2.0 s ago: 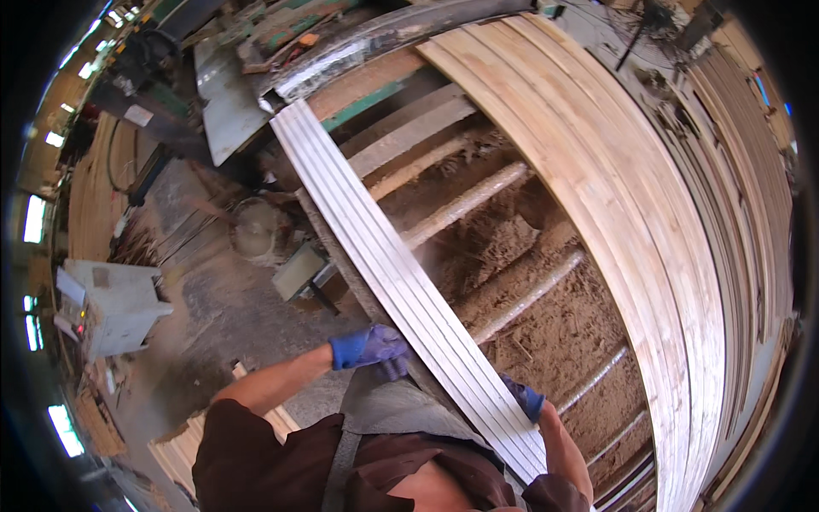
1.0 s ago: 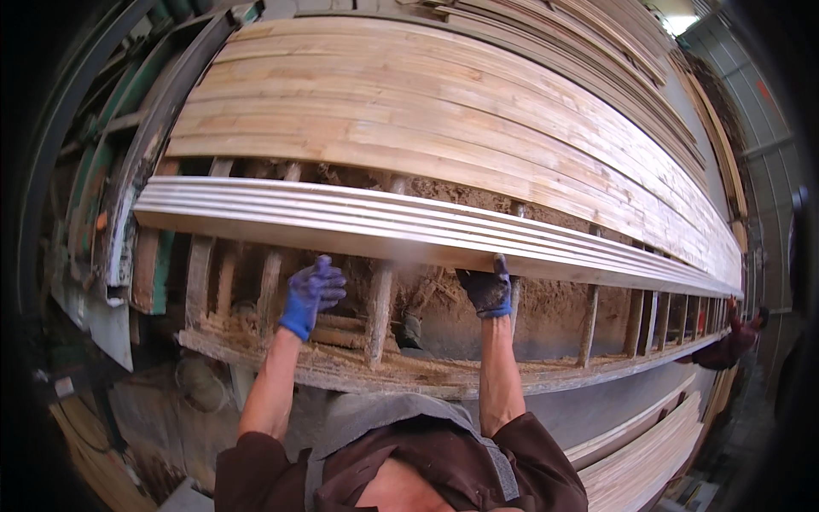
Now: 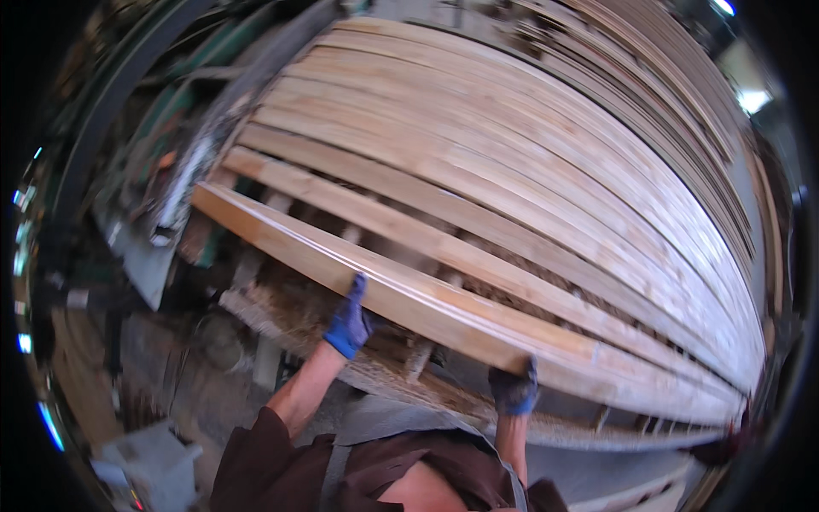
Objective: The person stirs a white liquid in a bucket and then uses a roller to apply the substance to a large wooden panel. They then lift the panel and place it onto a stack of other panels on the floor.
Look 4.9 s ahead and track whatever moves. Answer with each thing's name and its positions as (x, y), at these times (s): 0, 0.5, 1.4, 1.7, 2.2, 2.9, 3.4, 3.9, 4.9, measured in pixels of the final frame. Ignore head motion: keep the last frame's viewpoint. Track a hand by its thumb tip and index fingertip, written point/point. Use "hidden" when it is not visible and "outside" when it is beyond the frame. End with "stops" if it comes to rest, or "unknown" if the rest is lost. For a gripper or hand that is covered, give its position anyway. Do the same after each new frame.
bundle of long wooden strips: (438, 300) (412, 261) (430, 260) (447, 265) (385, 226) stops
short flat wooden board: hidden hidden hidden hidden hidden hidden hidden (188, 224) (178, 242)
left hand: (358, 280)/(373, 275) (377, 278)/(383, 279) (389, 280)/(399, 288) (387, 286)/(396, 295) (350, 393)/(364, 391) (302, 429)/(310, 427) (296, 427)/(306, 423) (324, 466)/(335, 460) (227, 412)/(228, 407)
right hand: (532, 359)/(520, 349) (537, 347)/(524, 343) (533, 343)/(509, 354) (529, 337)/(515, 353) (499, 352)/(492, 351) (410, 295)/(418, 290) (259, 297)/(261, 282) (197, 236)/(196, 216) (212, 256)/(213, 238)

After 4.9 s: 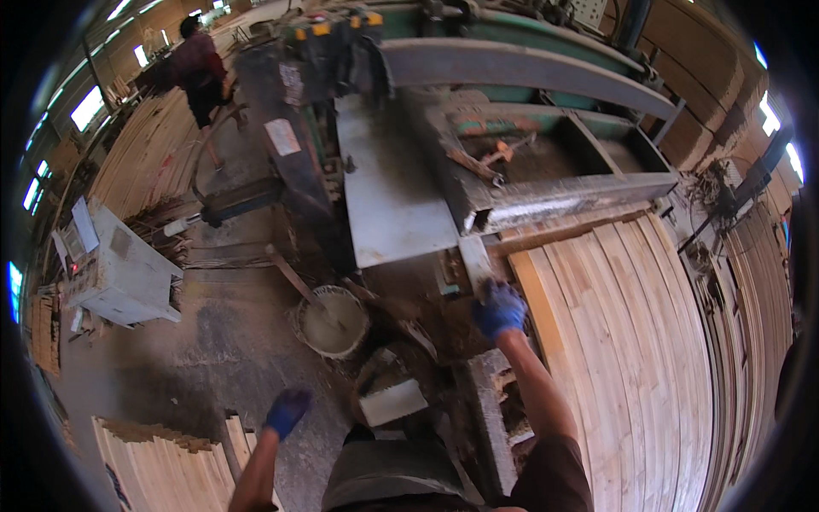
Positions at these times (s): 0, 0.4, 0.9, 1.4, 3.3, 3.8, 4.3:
bundle of long wooden strips: (590, 397) (613, 415) (608, 409) (604, 382) hidden hidden hidden
left hand: (310, 404)/(311, 398) (371, 102)/(366, 65) (371, 38)/(360, 9) (302, 393)/(305, 376) (136, 243)/(140, 247) (155, 215)/(156, 217) (179, 124)/(180, 126)
right hand: (475, 299)/(489, 287) (565, 432)/(575, 434) (573, 442)/(578, 444) (559, 384)/(567, 384) (163, 215)/(170, 216) (181, 146)/(186, 148) (230, 131)/(228, 133)

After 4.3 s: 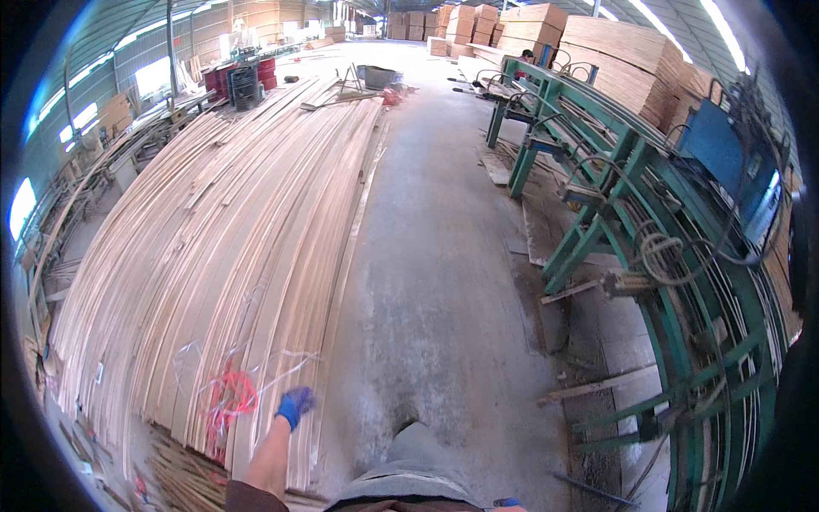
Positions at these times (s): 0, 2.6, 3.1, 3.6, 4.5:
left hand: (316, 401)/(319, 403) (404, 92)/(406, 93) (418, 98)/(417, 99) (455, 80)/(455, 82) (513, 85)/(513, 89)
right hand: (492, 494)/(488, 500) (447, 76)/(449, 77) (461, 82)/(462, 85) (476, 105)/(475, 106) (520, 94)/(519, 97)

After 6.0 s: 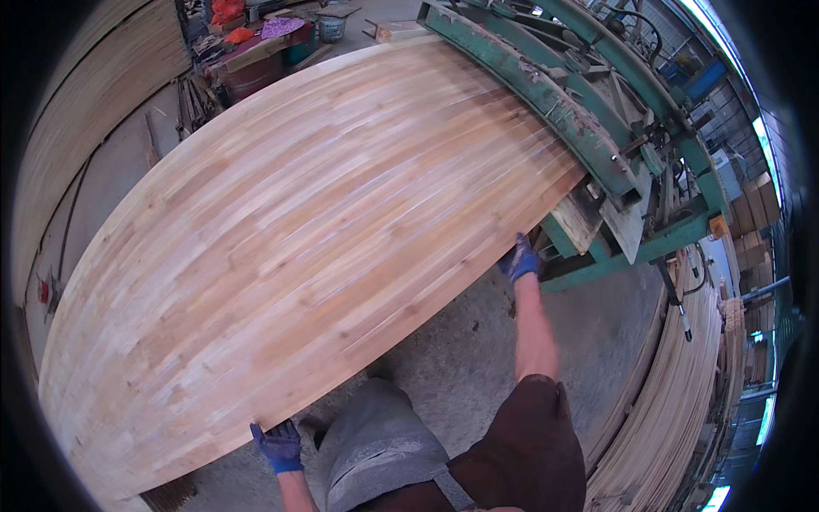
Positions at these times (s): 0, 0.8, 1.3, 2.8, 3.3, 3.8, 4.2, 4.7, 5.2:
large glued wooden panel: (288, 256) (163, 441) (145, 446) (186, 367) (162, 396) (164, 386) (151, 391) (171, 408) (187, 405)
left hand: (249, 429)/(258, 415) (217, 500)/(219, 489) outside (307, 463)/(321, 448) (290, 484)/(302, 471) (303, 495)/(315, 485) (282, 469)/(292, 460) (284, 463)/(293, 454) (277, 467)/(289, 454)
right hand: (508, 233)/(498, 234) (446, 364)/(423, 358) (365, 424)/(359, 408) (387, 402)/(381, 410) (410, 402)/(409, 397) (423, 417)/(422, 420) (395, 386)/(395, 390) (395, 383)/(397, 379) (388, 382)/(388, 382)

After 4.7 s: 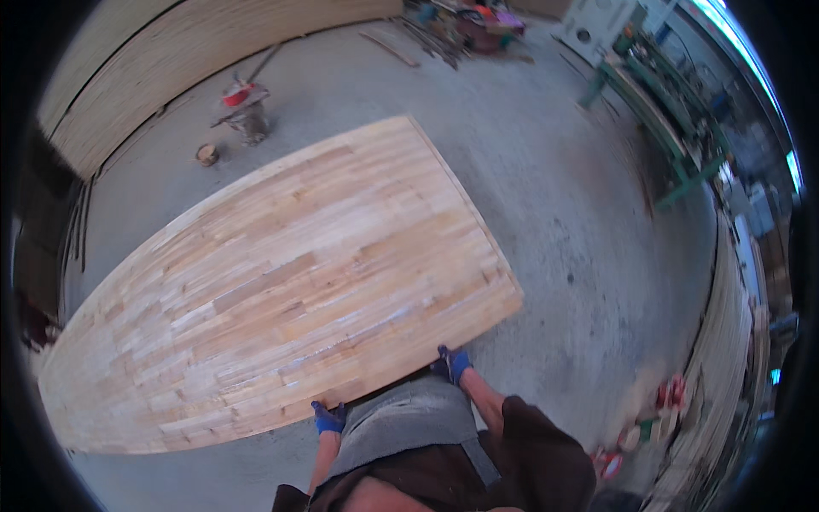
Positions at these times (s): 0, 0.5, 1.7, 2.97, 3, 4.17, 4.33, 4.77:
large glued wooden panel: (237, 307) (254, 305) (205, 343) stops
left hand: (313, 395)/(324, 391) (306, 396)/(321, 389) (370, 468)/(379, 462) (497, 347)/(490, 350) (487, 340)/(481, 343) (470, 289)/(453, 289) (520, 298)/(506, 297) (559, 348)/(556, 360)
right hand: (443, 344)/(443, 343) (438, 340)/(436, 343) (467, 394)/(463, 403) (639, 362)/(634, 363) (637, 360)/(631, 361) (620, 331)/(614, 332) (613, 342)/(608, 344) (637, 318)/(632, 320)

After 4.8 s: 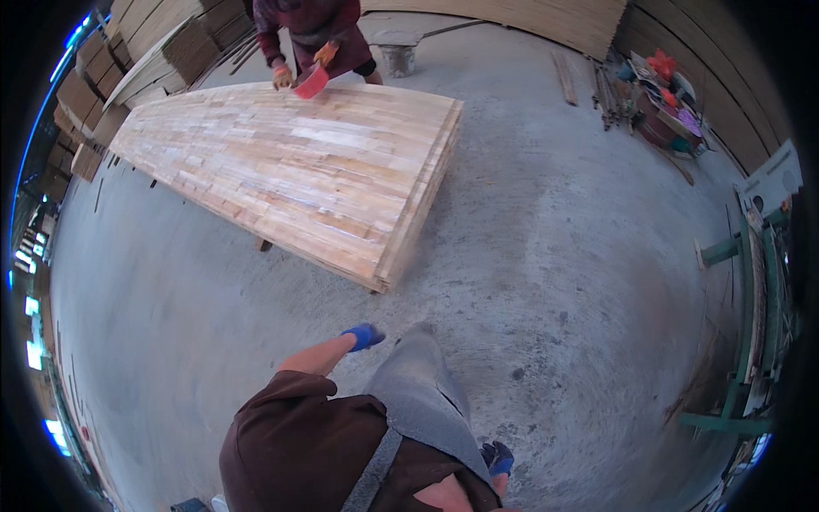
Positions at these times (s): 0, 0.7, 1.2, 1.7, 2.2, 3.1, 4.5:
left hand: (383, 337)/(374, 344) (553, 387)/(548, 382) (484, 427)/(480, 434) (572, 455)/(567, 448) (497, 445)/(497, 448) (502, 398)/(506, 397) (510, 364)/(510, 358)
right hand: (500, 443)/(496, 441) (524, 477)/(518, 476) (574, 486)/(568, 486) (584, 495)/(581, 494) (584, 470)/(584, 465) (612, 311)/(607, 317) (557, 236)/(555, 243)

